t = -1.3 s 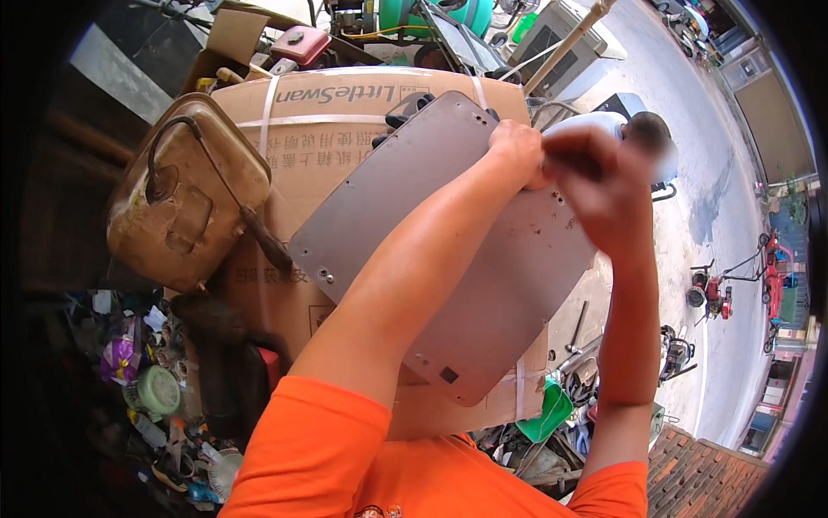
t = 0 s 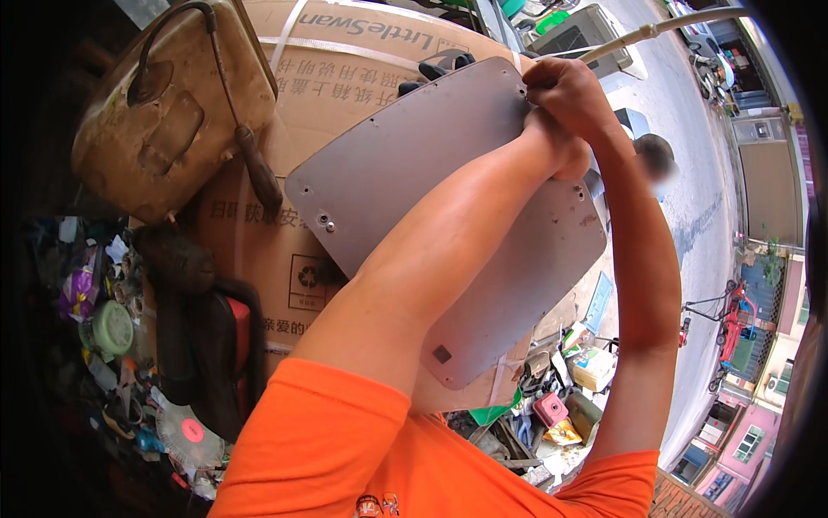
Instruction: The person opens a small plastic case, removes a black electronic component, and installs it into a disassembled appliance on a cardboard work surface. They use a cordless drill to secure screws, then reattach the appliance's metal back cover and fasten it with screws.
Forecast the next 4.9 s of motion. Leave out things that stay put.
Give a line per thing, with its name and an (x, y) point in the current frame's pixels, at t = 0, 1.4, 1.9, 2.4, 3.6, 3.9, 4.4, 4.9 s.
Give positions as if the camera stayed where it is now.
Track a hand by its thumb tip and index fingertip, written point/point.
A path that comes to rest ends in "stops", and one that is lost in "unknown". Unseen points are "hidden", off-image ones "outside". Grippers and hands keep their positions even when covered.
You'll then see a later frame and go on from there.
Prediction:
dark green cordless drill: (179, 275) (179, 275) (179, 275) (179, 275) (179, 275) (179, 260) (334, 411) (631, 389)
left hand: (567, 147)/(568, 141) (559, 161)/(573, 140) (568, 158)/(572, 145) (575, 151)/(575, 146) (185, 325)/(163, 311) (200, 342)/(163, 289) (339, 492)/(267, 496) (421, 353)/(378, 300)
right hand: (536, 93)/(524, 77) (532, 99)/(537, 95) (525, 91)/(535, 93) (531, 91)/(540, 97) (404, 421)/(410, 422) (351, 424)/(357, 424) outside/(342, 429) (596, 429)/(605, 386)

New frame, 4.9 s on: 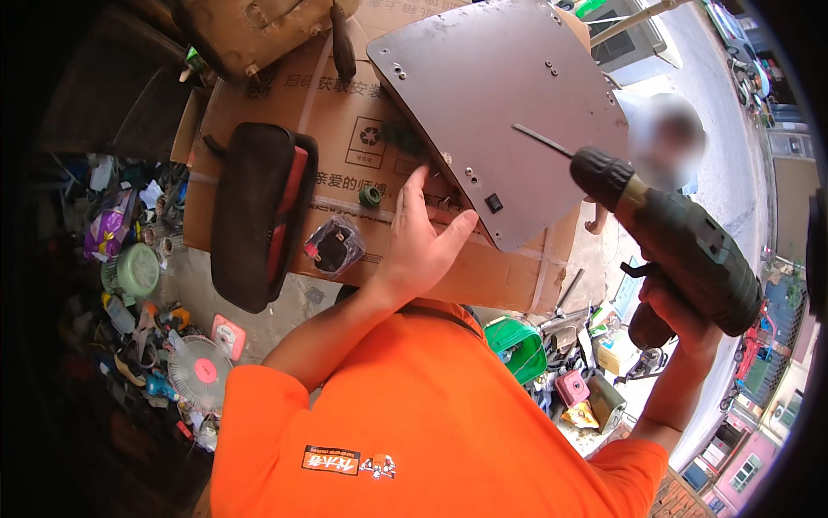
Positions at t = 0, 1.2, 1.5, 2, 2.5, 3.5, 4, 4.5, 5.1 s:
dark green cordless drill: (679, 249) (641, 239) (636, 228) (640, 176) (630, 153) (628, 118) (679, 12) (656, 5) outside
left hand: (469, 217)/(430, 171) (485, 201)/(436, 153) (485, 200)/(437, 152) (483, 200)/(437, 151) (481, 199)/(434, 148) (481, 200)/(429, 152) (471, 197)/(439, 157) stops
right hand: (651, 298)/(654, 245) (642, 268)/(657, 219) (640, 267)/(649, 215) (641, 226)/(632, 143) (634, 221)/(627, 159) (661, 197)/(634, 87) (684, 46)/(677, 29) (663, 35)/(656, 21) (656, 15)/(648, 4)

